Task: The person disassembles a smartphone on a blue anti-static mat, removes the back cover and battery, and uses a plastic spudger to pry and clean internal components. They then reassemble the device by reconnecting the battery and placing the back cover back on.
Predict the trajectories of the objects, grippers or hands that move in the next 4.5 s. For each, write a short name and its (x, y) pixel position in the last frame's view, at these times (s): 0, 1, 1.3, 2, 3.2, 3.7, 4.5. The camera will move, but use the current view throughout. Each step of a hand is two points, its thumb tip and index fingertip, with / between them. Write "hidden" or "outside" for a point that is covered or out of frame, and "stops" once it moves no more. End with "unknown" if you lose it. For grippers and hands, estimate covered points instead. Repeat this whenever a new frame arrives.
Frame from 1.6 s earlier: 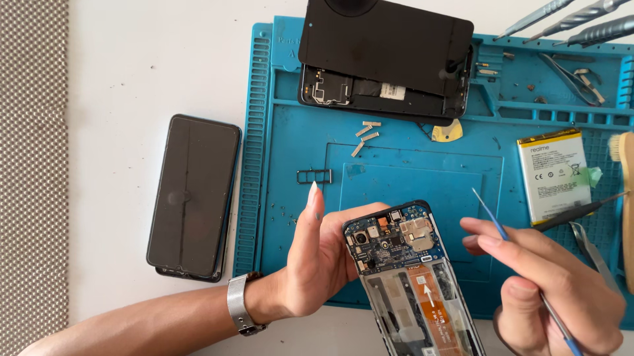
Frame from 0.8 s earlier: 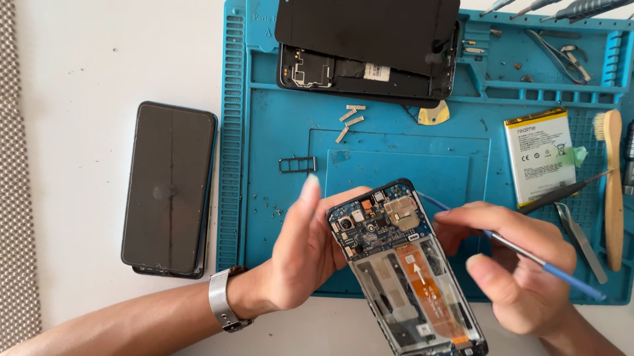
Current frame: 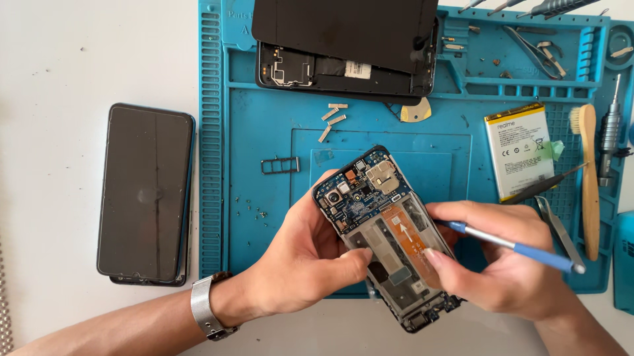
phone chassis with exposed circuit board: (387, 238) (381, 217) (378, 211) (385, 207) (388, 210) (380, 203) (382, 198)
blue spudger: (510, 245) (453, 252) (459, 251) (474, 245) (509, 237) (490, 246) (449, 281)
left hand: (365, 261)/(374, 190) (364, 256)/(379, 204) (363, 248)/(380, 209) (374, 249)/(394, 229) (365, 242)/(383, 224) (363, 237)/(381, 211) (363, 240)/(377, 206)
right hand: (436, 253)/(429, 212) (434, 231)/(445, 208) (434, 224)/(444, 204) (451, 224)/(456, 203) (456, 207)/(462, 199) (445, 231)/(454, 212) (398, 260)/(414, 245)

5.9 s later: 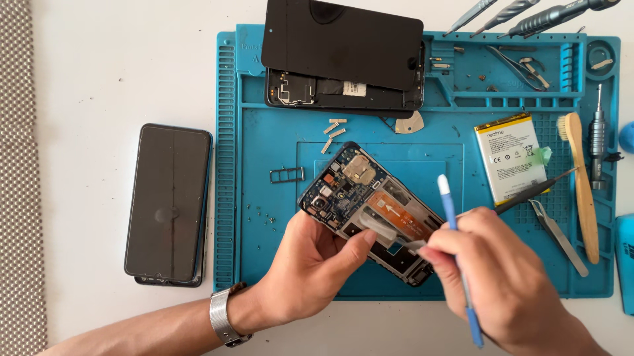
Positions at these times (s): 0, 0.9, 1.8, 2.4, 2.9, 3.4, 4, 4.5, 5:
phone chassis with exposed circuit board: (374, 214) (371, 240) (342, 225) (309, 181) (294, 158) (319, 116) (245, 192) (337, 152) (315, 123)
blue spudger: (460, 259) (476, 247) hidden hidden hidden hidden hidden hidden hidden
black display panel with flex cable: (342, 42) (342, 42) (409, 28) hidden (491, 339) (460, 258) (508, 277) (586, 290) (487, 228)
left hand: (370, 238)/(378, 222) (370, 232)/(365, 196) (351, 198)/(368, 183) (321, 152)/(352, 98) (273, 106)/(319, 88) (230, 125)/(283, 56) (89, 223)/(312, 89) (285, 213)/(351, 154) (304, 168)/(322, 128)
right hand: (423, 254)/(437, 240) (487, 233)/(464, 194) (396, 128)/(424, 23) (563, 343)/(601, 131) outside/(422, 202) (442, 316)/(421, 164) (510, 342)/(430, 123) (578, 347)/(461, 130) (477, 299)/(416, 135)

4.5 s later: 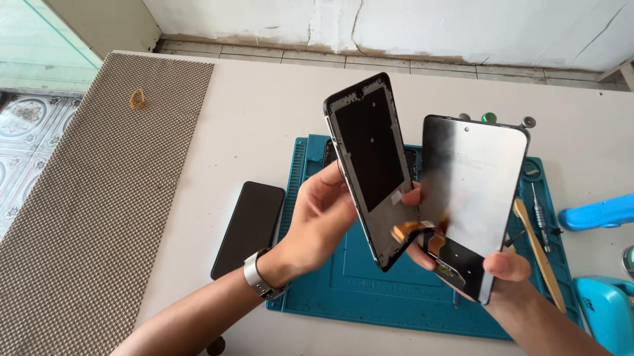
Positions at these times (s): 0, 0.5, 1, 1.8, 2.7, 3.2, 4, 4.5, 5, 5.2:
phone chassis with exposed circuit board: (374, 168) (360, 172) (313, 170) (333, 171) (354, 202) (350, 205) stops
black display panel with flex cable: (469, 206) (438, 201) (408, 199) (402, 193) (369, 197) (365, 199) (363, 199) (358, 207) stops
left hand: (353, 191)/(380, 173) (354, 194)/(363, 175) (309, 157)/(348, 151) (330, 166)/(361, 154) (352, 191)/(369, 181) (358, 201)/(370, 195) (355, 197)/(369, 192) (354, 187)/(379, 191) (360, 195)/(377, 189) (358, 195)/(375, 188)
right hand: (493, 259)/(430, 177) (447, 252)/(410, 185) (404, 257)/(387, 183) (395, 245)/(390, 179) (366, 249)/(380, 173) (361, 244)/(377, 175) (362, 246)/(381, 172) (384, 233)/(377, 198) (366, 239)/(373, 186) (364, 233)/(371, 182)

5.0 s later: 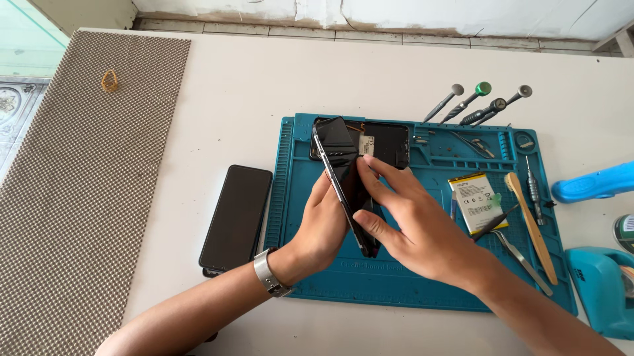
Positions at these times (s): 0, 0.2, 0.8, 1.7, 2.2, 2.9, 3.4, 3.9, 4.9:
phone chassis with exposed circuit board: (342, 190) (339, 189) (337, 181) (377, 174) (362, 160) (339, 147) (348, 140) (352, 151) (369, 206)
black display panel with flex cable: (350, 184) (346, 183) (343, 171) hidden hidden hidden hidden hidden hidden
bamboo toothbrush: (532, 227) (532, 227) (532, 227) (532, 227) (532, 227) (526, 212) (428, 221) (392, 244) (442, 273)
left hand: (347, 174)/(365, 167) (346, 174)/(363, 167) (351, 177)/(366, 167) (368, 182)/(358, 173) (358, 178)/(350, 162) (337, 164)/(324, 151) (342, 155)/(320, 143) (342, 166)/(325, 149) (355, 212)/(359, 189)
right hand: (354, 219)/(360, 164) (352, 212)/(358, 159) (342, 233)/(340, 176) (406, 184)/(393, 168) (485, 211)/(491, 204) (520, 235)/(535, 225) (446, 246)/(422, 215) (417, 268)/(382, 239) (473, 302)/(432, 266)

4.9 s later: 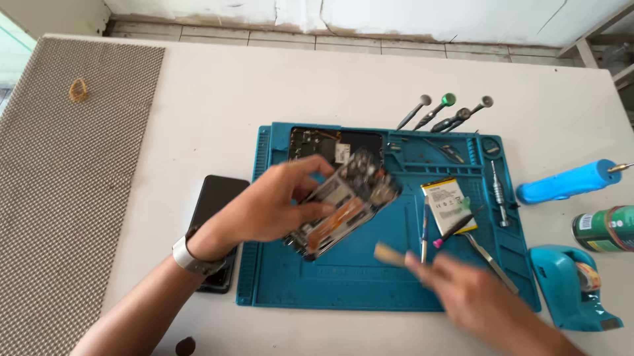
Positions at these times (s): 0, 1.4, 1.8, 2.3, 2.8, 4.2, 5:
phone chassis with exposed circuit board: (342, 205) (359, 237) (351, 235) stops
bamboo toothbrush: (416, 267) (443, 192) stops
left hand: (328, 211)/(332, 188) (353, 271)/(354, 208) (328, 222)/(328, 209) (327, 301)/(325, 251) (307, 271)/(291, 208) (289, 231)/(301, 222) (295, 251)/(321, 226)
right hand: (445, 293)/(407, 260) (387, 267)/(390, 215) (388, 265)/(389, 215) (388, 265)/(387, 212) (380, 257)/(381, 230) (380, 256)/(379, 240) (373, 245)/(372, 228)

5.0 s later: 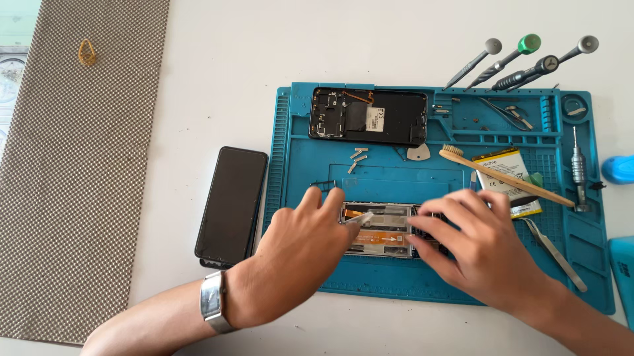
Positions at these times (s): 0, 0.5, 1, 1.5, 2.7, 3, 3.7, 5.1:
phone chassis with exposed circuit board: (384, 230) (385, 244) (385, 248) (390, 244) (383, 240) stops
left hand: (323, 246)/(353, 219) (315, 264)/(343, 232) (314, 279)/(327, 248) (335, 260)/(328, 233) (331, 263)/(316, 217) (328, 260)/(310, 229) (323, 260)/(310, 228) (344, 270)/(344, 219)
right hand: (413, 245)/(413, 225) (349, 227)/(359, 217) (352, 232)/(367, 221) (356, 224)/(368, 214) (386, 227)/(375, 223) (393, 224)/(385, 222) outside (391, 228)/(390, 219)

